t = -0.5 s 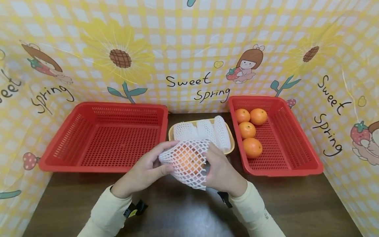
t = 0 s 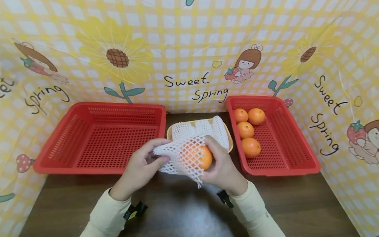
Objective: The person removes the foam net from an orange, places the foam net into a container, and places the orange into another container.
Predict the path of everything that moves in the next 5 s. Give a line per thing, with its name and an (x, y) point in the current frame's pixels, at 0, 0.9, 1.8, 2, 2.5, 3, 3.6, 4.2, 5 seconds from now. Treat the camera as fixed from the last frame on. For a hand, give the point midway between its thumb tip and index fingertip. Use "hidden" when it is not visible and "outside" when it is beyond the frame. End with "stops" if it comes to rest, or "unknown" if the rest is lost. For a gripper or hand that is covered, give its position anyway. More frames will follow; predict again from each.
orange: (198, 157) (259, 116) (261, 129) stops
white foam net: (181, 159) (173, 159) (174, 161) (174, 162) (178, 164) (186, 181) (190, 179) (190, 161) (202, 132)
left hand: (164, 150) (156, 152) (157, 154) (159, 154) (162, 156) (173, 152) (171, 140) (185, 151) (189, 130)
right hand: (189, 156) (247, 111) (252, 123) (252, 124) (251, 117) (194, 155) (190, 160) (193, 145) (205, 128)

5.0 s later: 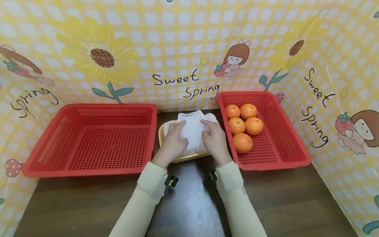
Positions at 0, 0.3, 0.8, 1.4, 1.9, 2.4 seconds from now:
left hand: (180, 128) (179, 131) (178, 136) (178, 136) (181, 135) unknown
right hand: (196, 125) (194, 130) (191, 135) (190, 127) (191, 128) unknown

